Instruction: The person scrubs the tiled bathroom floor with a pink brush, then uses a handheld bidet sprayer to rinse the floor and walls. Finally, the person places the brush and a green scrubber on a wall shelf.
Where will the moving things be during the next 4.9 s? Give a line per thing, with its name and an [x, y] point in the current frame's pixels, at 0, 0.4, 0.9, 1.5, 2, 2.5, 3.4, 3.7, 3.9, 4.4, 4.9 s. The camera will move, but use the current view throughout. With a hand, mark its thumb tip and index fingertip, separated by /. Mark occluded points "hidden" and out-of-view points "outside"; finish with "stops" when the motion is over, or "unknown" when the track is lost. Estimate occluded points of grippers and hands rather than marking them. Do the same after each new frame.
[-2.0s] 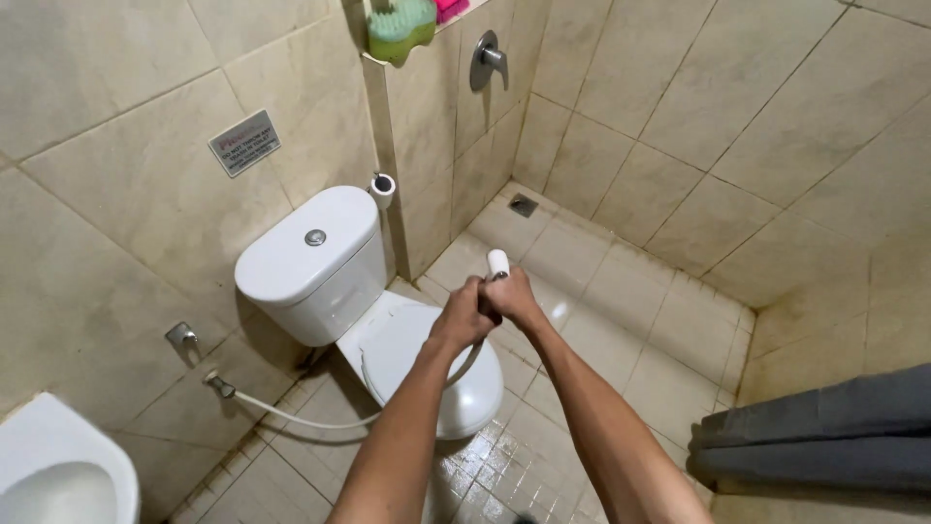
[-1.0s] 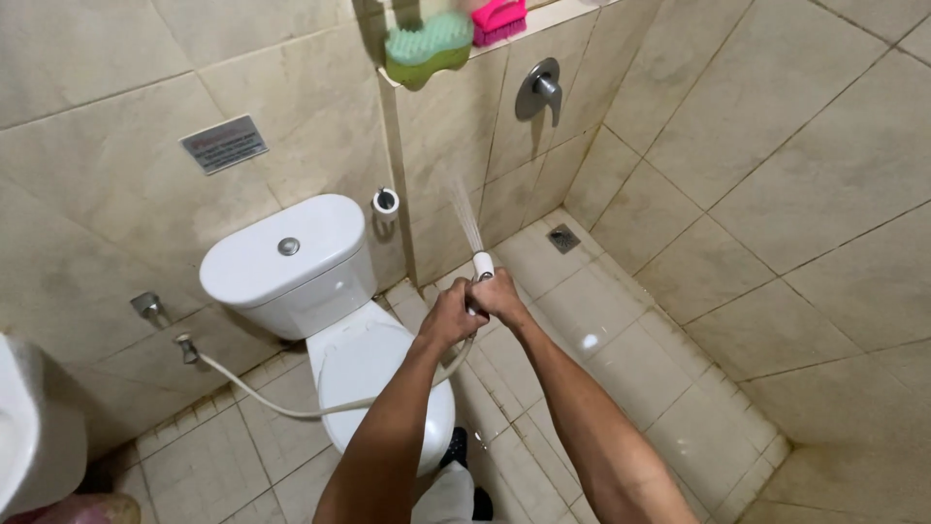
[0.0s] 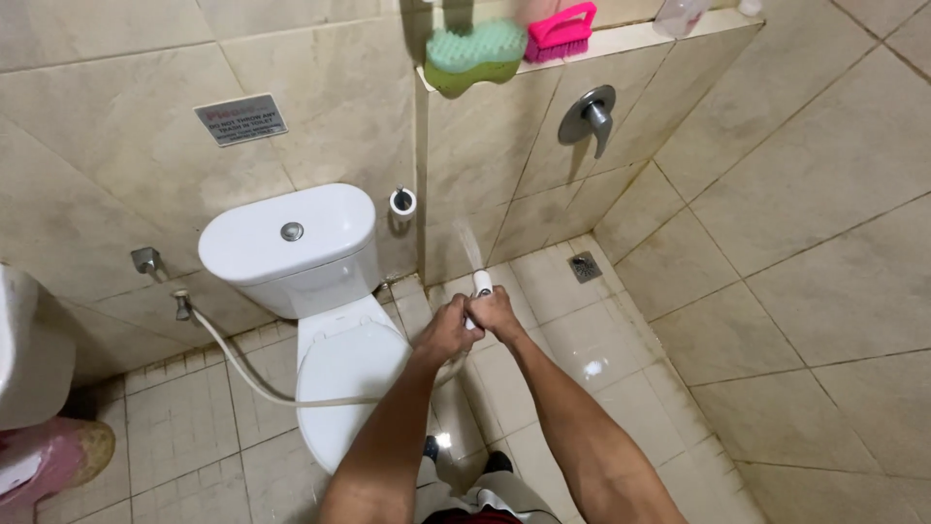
white handheld bidet sprayer: [483, 288] [532, 262] [573, 278] [583, 287] [596, 293] [572, 271] [488, 221] [436, 225] [400, 226] [398, 229] [497, 246]
left hand: [480, 332]/[468, 309] [528, 308]/[515, 282] [559, 322]/[554, 292] [558, 327]/[561, 290] [573, 330]/[570, 298] [542, 309]/[542, 283] [474, 261]/[468, 233] [428, 270]/[421, 241] [400, 272]/[387, 245] [389, 275]/[384, 244] [478, 274]/[472, 252]
right hand: [467, 299]/[475, 309] [513, 274]/[518, 282] [550, 283]/[554, 291] [564, 285]/[564, 297] [577, 291]/[577, 297] [548, 272]/[548, 285] [474, 228]/[481, 239] [424, 233]/[433, 242] [388, 236]/[397, 246] [384, 237]/[399, 244] [480, 246]/[490, 259]

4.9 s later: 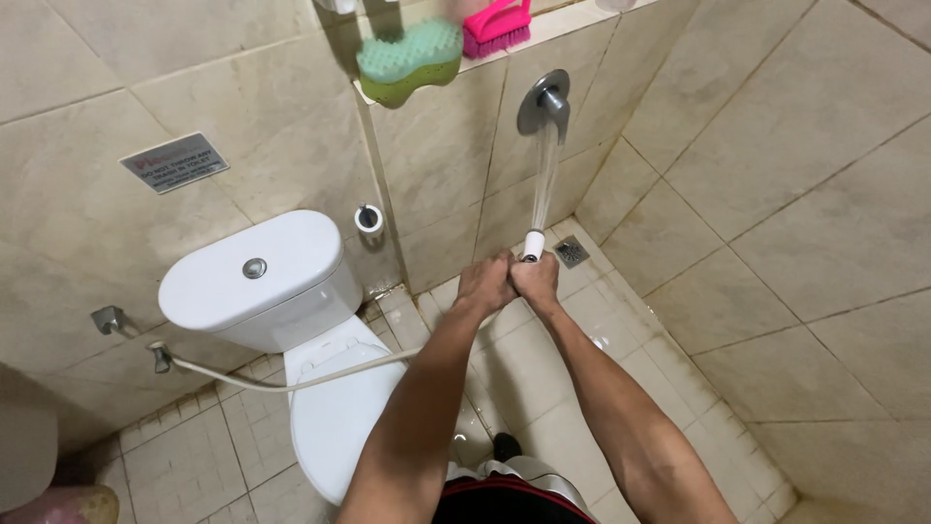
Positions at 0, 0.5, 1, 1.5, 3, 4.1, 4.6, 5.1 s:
white handheld bidet sprayer: [532, 252] [625, 278] [672, 337] [656, 430] outside outside outside outside
left hand: [518, 285]/[508, 262] [594, 301]/[592, 282] [635, 357]/[638, 334] [620, 451]/[622, 424] outside outside outside outside
right hand: [513, 254]/[524, 266] [604, 277]/[605, 287] [650, 330]/[646, 336] [631, 420]/[628, 430] outside outside outside outside

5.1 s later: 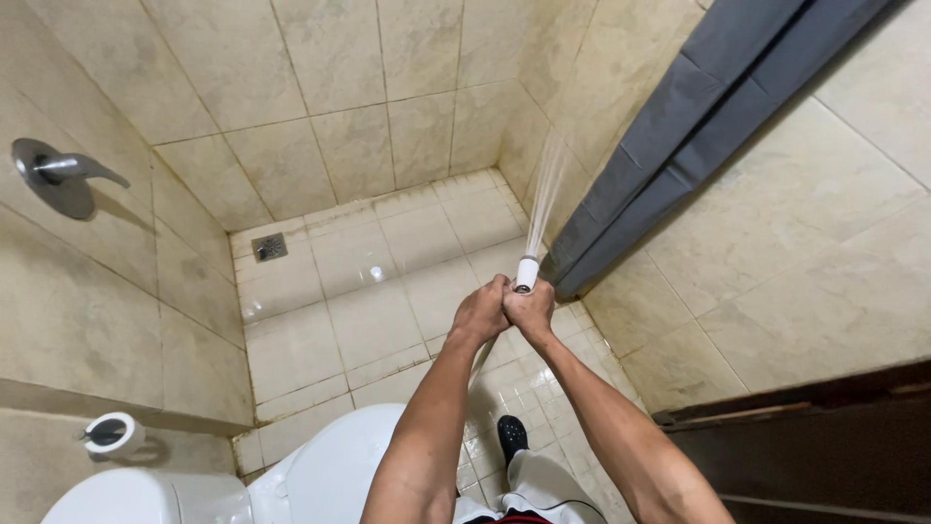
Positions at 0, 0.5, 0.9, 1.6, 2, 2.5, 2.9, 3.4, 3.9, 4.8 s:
white handheld bidet sprayer: [525, 279] [425, 271] [351, 274] [253, 288] [243, 297] [261, 289] [246, 296] [200, 344] [117, 463] outside
left hand: [512, 315]/[506, 286] [427, 300]/[415, 274] [364, 303]/[347, 279] [278, 314]/[254, 299] [269, 325]/[243, 314] [294, 323]/[263, 315] [285, 327]/[252, 322] [239, 370]/[213, 371] [167, 475]/[135, 484] outside
right hand: [507, 282]/[516, 290] [412, 276]/[419, 277] [342, 282]/[351, 283] [251, 302]/[263, 299] [240, 314]/[254, 312] [260, 309]/[269, 310] [248, 316]/[258, 316] [206, 364]/[216, 363] [128, 483]/[146, 475] outside

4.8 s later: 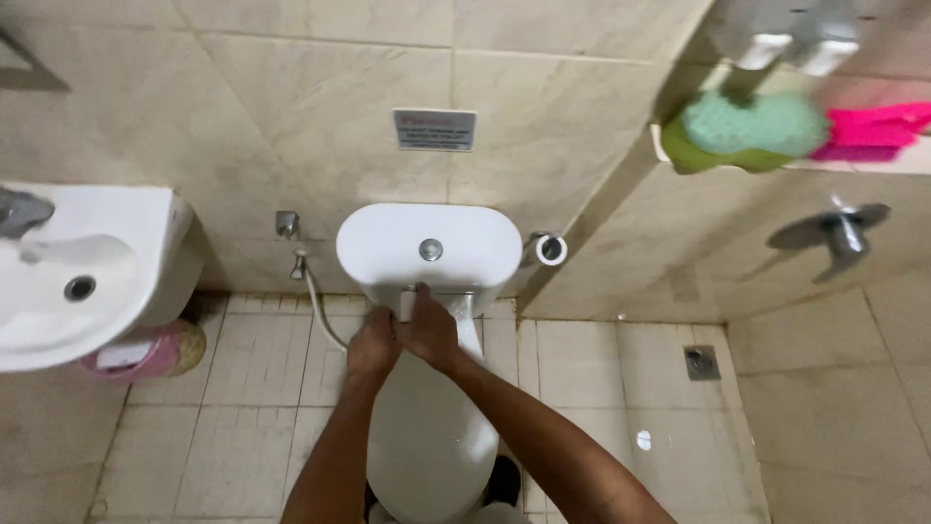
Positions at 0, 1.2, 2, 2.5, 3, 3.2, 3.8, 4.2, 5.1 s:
white handheld bidet sprayer: [407, 310] [307, 214] [311, 222] [270, 322] stops
green scrubbing sponge: [748, 131] [748, 131] [748, 131] [748, 131] [748, 131] [748, 131] [748, 131] [748, 131] [627, 181]
left hand: [397, 334]/[389, 322] [311, 231]/[303, 218] [321, 232]/[315, 231] [334, 268]/[313, 250] [343, 234]/[342, 220] [383, 218]/[381, 201] [544, 255]/[550, 224] [600, 279]/[604, 242] [554, 220]/[546, 184]
right hand: [390, 319]/[422, 288] [303, 230]/[299, 192] [311, 234]/[305, 205] [328, 253]/[320, 225] [393, 220]/[399, 215] [444, 207]/[448, 202] [643, 250]/[650, 210] [711, 284]/[723, 237] [651, 207]/[655, 157]

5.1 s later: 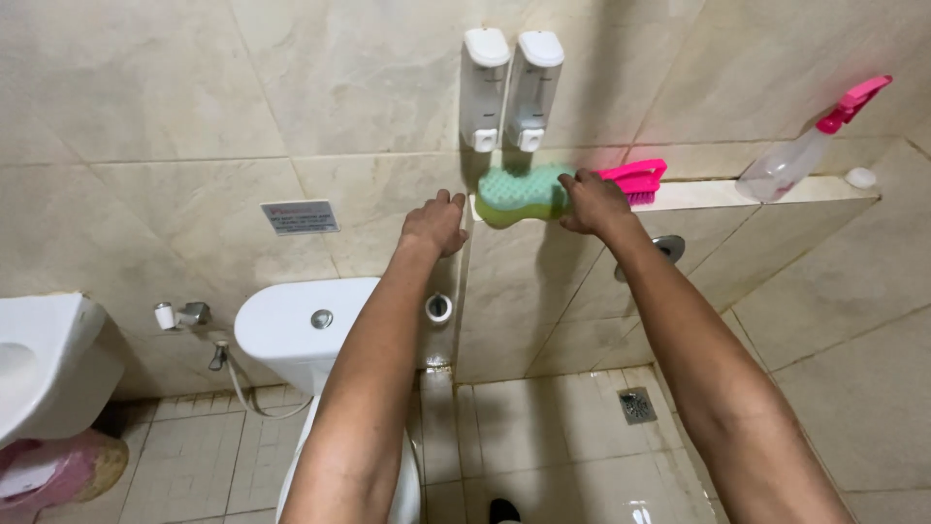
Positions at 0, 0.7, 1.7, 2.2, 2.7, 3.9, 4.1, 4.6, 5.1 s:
green scrubbing sponge: [525, 195] [511, 205] [483, 222] [487, 226] [515, 258] [527, 233] [519, 214] [525, 207] [565, 224]
left hand: [464, 237]/[457, 204] [496, 231]/[480, 194] [473, 227]/[477, 201] [484, 243]/[480, 218] [496, 286]/[504, 236] [506, 256]/[521, 218] [501, 221]/[519, 201] [503, 226]/[519, 193] [547, 232]/[569, 200]
right hand: [564, 225]/[562, 179] [537, 231]/[528, 181] [513, 251]/[497, 196] [512, 248]/[508, 206] [535, 274]/[528, 235] [549, 238]/[546, 214] [549, 224]/[545, 193] [547, 234]/[548, 190] [590, 247]/[588, 204]

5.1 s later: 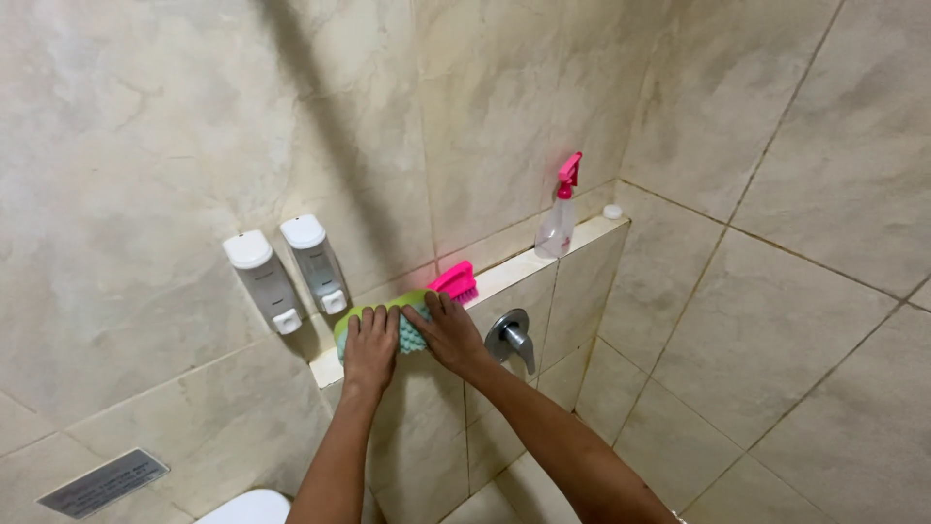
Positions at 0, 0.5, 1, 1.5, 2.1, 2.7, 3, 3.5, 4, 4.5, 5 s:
green scrubbing sponge: [396, 325] [334, 301] [320, 305] [396, 337] [418, 334] [381, 351] [333, 391] [310, 487] [313, 491] [323, 451] [323, 395]
pink scrub brush: [452, 285] [452, 285] [452, 285] [452, 285] [393, 326] [348, 369] [270, 437] [217, 515] [212, 500] [202, 486] [202, 486]
left hand: [388, 338]/[391, 307] [329, 310]/[329, 280] [316, 314]/[312, 286] [391, 339]/[394, 323] [364, 373]/[352, 356] [319, 424]/[323, 397] [259, 482]/[264, 454] outside outside [298, 504]/[275, 450] [306, 427]/[286, 394]
right hand: [425, 332]/[405, 302] [365, 307]/[349, 278] [343, 313]/[327, 283] [418, 355]/[410, 319] [414, 356]/[399, 319] [388, 373]/[360, 340] [348, 413]/[308, 386] [319, 503]/[288, 473] [323, 511]/[293, 477] [325, 476]/[288, 447] [322, 413]/[298, 404]

